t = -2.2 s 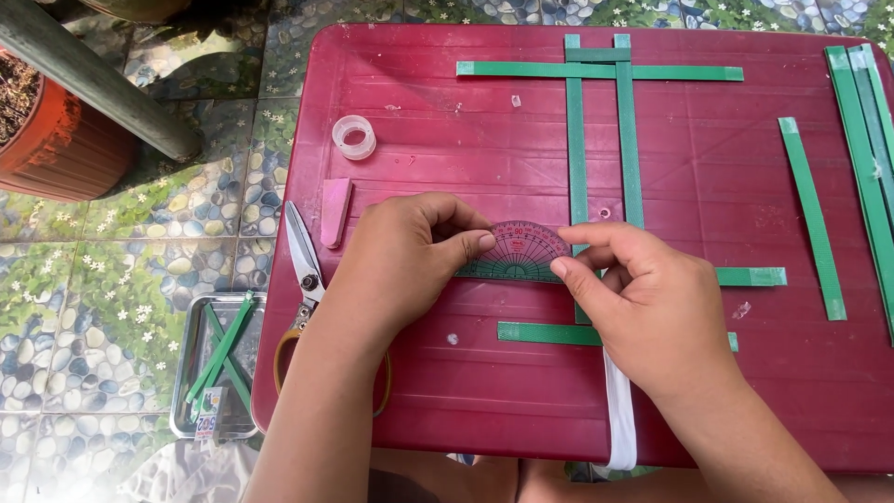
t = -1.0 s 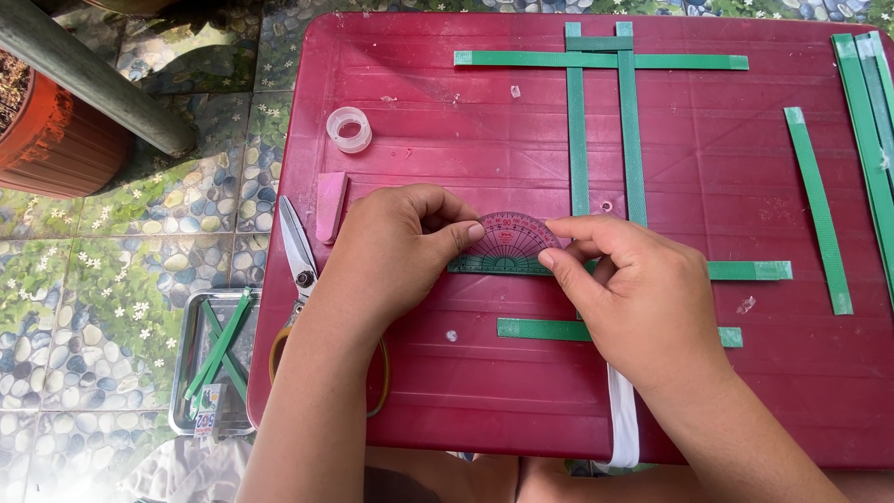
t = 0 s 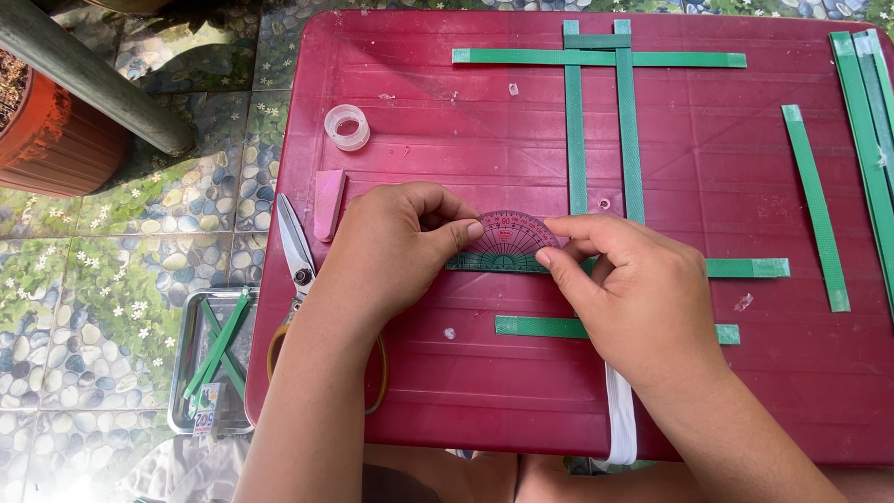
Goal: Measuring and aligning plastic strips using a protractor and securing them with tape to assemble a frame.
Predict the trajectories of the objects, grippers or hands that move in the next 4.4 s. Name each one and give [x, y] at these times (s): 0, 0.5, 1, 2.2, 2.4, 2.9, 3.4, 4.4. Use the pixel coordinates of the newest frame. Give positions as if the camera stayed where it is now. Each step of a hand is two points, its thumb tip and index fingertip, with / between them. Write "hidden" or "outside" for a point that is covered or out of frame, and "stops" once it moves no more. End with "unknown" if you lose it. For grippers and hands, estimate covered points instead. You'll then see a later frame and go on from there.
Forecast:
clear plastic protractor: [504, 243] [506, 246] [514, 247] [744, 241] [737, 242] [741, 236] [734, 251] [723, 258]
left hand: [475, 226]/[477, 231] [476, 228]/[478, 233] [484, 230]/[486, 235] [697, 253]/[711, 206] [687, 274]/[711, 209] [697, 278]/[720, 200] [675, 286]/[707, 210] [673, 292]/[701, 217]
right hand: [546, 249]/[548, 225] [548, 251]/[551, 227] [556, 255]/[561, 229] [801, 254]/[790, 238] [796, 251]/[786, 234] [805, 242]/[800, 219] [788, 260]/[778, 244] [777, 266]/[774, 253]

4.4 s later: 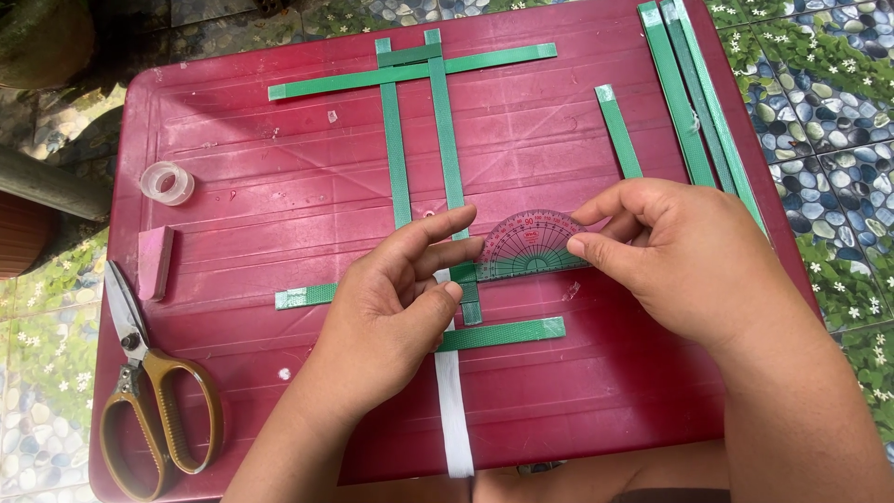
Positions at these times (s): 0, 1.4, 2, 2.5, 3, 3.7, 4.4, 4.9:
clear plastic protractor: [532, 245] [518, 203] [470, 229] [387, 179] [396, 184] [400, 211] [568, 238] [613, 237]
left hand: [451, 292]/[473, 212] [369, 299]/[407, 172] [394, 260]/[385, 179] [332, 213]/[331, 204] [342, 217]/[343, 213] [355, 229]/[356, 217] [513, 269]/[518, 229] [546, 295]/[554, 233]
right hand: [575, 244]/[578, 231] [564, 204]/[581, 169] [529, 225]/[532, 194] [549, 243]/[537, 220] [563, 248]/[543, 214] [570, 211]/[559, 185] [612, 239]/[609, 229] [644, 236]/[651, 240]

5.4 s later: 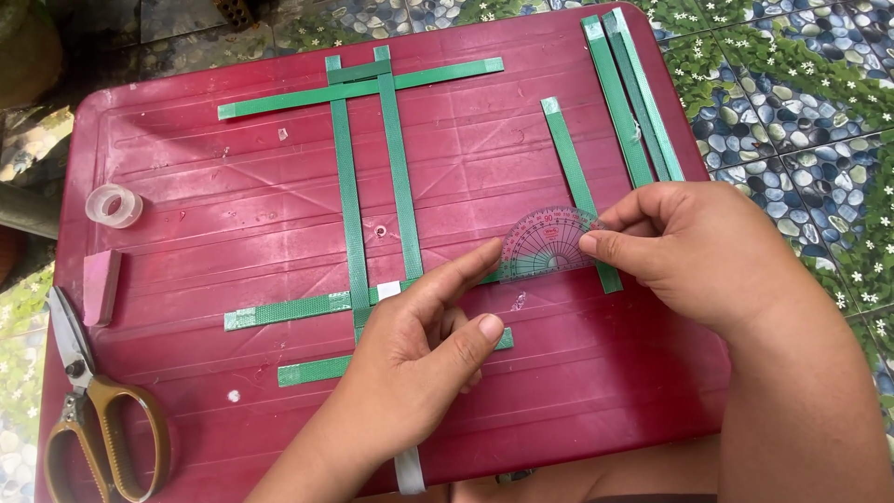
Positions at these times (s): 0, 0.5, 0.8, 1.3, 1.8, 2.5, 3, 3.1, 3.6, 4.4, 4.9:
clear plastic protractor: [552, 243] [552, 243] [551, 243] [550, 244] [550, 219] [554, 190] [585, 204] stops
left hand: [497, 320]/[502, 245] [499, 327]/[503, 245] [498, 329]/[503, 243] [496, 329]/[501, 243] [474, 321]/[476, 230] [454, 302]/[443, 265] [303, 356]/[313, 325] [276, 367]/[292, 332] [283, 389]/[310, 353] [274, 372]/[299, 366] [282, 373]/[304, 367]
right hand: [584, 242]/[595, 248] [584, 239]/[594, 251] [584, 242]/[594, 251] [581, 241]/[591, 251] [600, 203]/[597, 224] [606, 180]/[602, 200] [635, 160]/[632, 175] [634, 161]/[633, 172] [628, 163]/[630, 175] stops

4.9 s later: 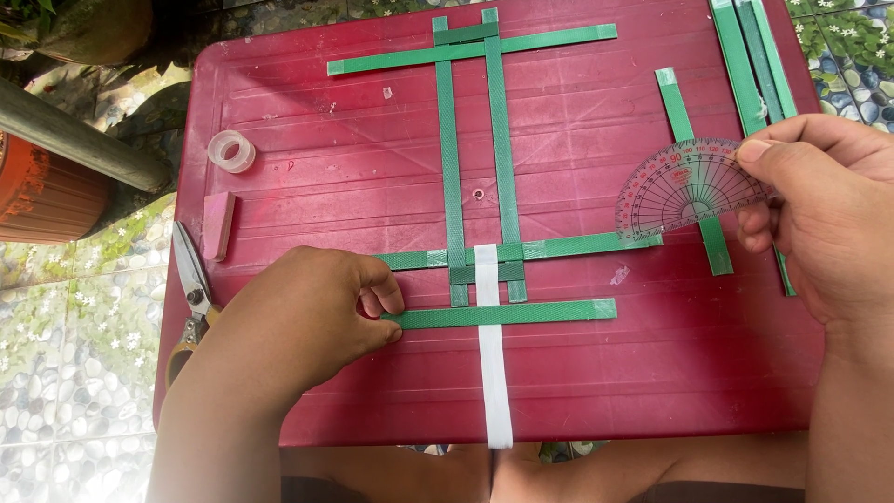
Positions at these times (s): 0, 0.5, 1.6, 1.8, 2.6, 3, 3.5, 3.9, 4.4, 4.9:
clear plastic protractor: [689, 186] [687, 188] [642, 217] [649, 217] [667, 218] stops
left hand: [380, 326]/[396, 325] [376, 325]/[396, 329] [593, 274]/[601, 219] [593, 276]/[605, 219] [606, 288]/[610, 228] [618, 305]/[622, 232] [626, 310]/[628, 233] [630, 313]/[626, 236] [625, 315]/[625, 235] [619, 314]/[624, 234]
right hand: [750, 146]/[750, 163] [749, 149]/[748, 164] [694, 199]/[686, 208] [702, 200]/[694, 211] [695, 219]/[701, 221] [697, 220]/[713, 226] [692, 226]/[711, 229] [691, 226]/[708, 230] stops

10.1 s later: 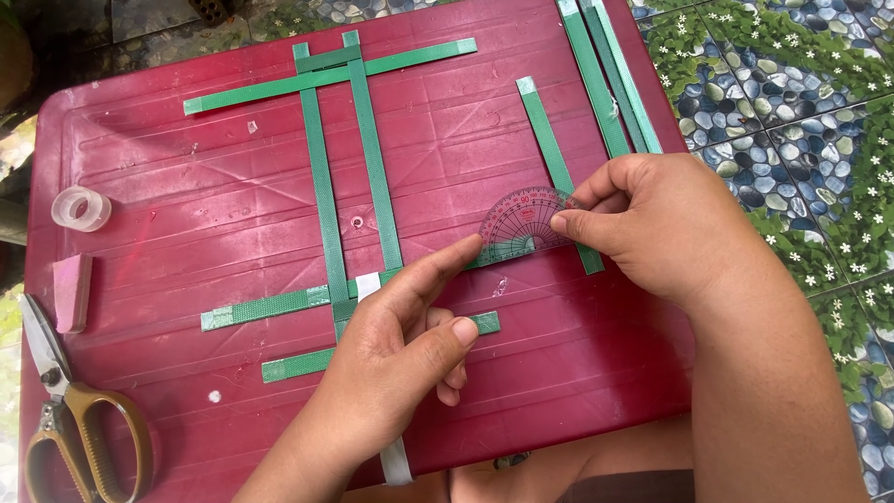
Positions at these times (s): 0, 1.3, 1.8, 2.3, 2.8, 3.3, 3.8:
clear plastic protractor: [528, 222] [157, 285] [181, 287] [191, 293] stops
left hand: [471, 326]/[481, 241] [133, 307]/[132, 305] [145, 291]/[157, 308] [161, 290]/[166, 307] stops
right hand: [554, 222]/[569, 223] [373, 254]/[360, 254] [385, 245]/[376, 248] [403, 232]/[394, 234] stops

